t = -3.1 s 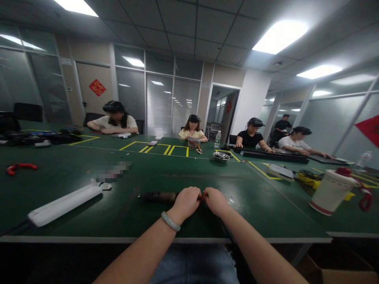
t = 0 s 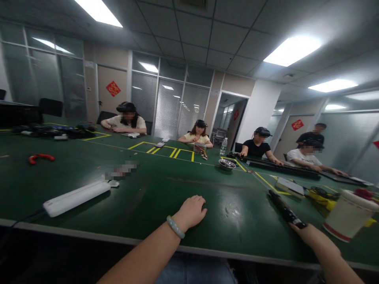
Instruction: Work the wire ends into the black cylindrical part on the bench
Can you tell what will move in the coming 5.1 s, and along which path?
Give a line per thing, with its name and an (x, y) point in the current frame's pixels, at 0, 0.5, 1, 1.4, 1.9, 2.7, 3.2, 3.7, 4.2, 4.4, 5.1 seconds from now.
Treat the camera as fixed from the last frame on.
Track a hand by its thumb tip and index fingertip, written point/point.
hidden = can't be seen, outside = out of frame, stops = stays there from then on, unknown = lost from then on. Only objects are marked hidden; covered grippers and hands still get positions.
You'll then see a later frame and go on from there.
black cylindrical electric screwdriver: hidden (264, 205) (184, 195) (173, 196) stops
black cable with wire ends: hidden (301, 270) (231, 234) (222, 237) (224, 243) (217, 237) (215, 241) (218, 242) stops
left hand: (206, 210)/(205, 202) (206, 209)/(206, 202) (215, 221)/(216, 194) (208, 213)/(206, 190) (199, 204)/(200, 202) stops

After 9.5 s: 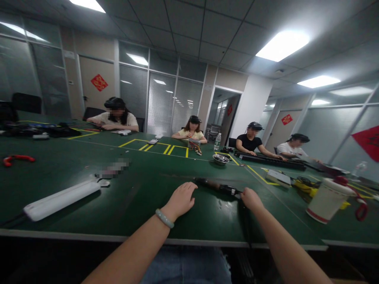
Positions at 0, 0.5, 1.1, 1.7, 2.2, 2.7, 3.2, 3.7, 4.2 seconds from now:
black cylindrical electric screwdriver: (219, 188) (244, 192) (276, 198) (273, 198) (263, 193) (203, 190) (169, 191) stops
black cable with wire ends: (246, 226) (265, 237) (291, 252) (300, 256) (278, 237) (242, 226) (229, 228) (232, 235) (230, 234)
left hand: (194, 198)/(198, 189) (196, 200)/(196, 194) (195, 200)/(197, 194) (196, 200)/(197, 195) (196, 200)/(198, 195) (199, 202)/(203, 183) (194, 200)/(199, 189) (199, 202)/(200, 199) (198, 202)/(198, 200)

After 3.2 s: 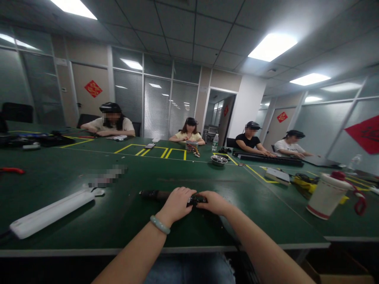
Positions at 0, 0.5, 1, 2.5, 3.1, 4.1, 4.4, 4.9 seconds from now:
black cable with wire ends: (230, 232) (233, 239) (231, 238) (216, 241) stops
left hand: (193, 205)/(197, 193) (198, 207)/(199, 203) stops
right hand: (199, 207)/(197, 198) (216, 222)/(218, 216) (209, 225)/(209, 224) (204, 207)/(203, 206) stops

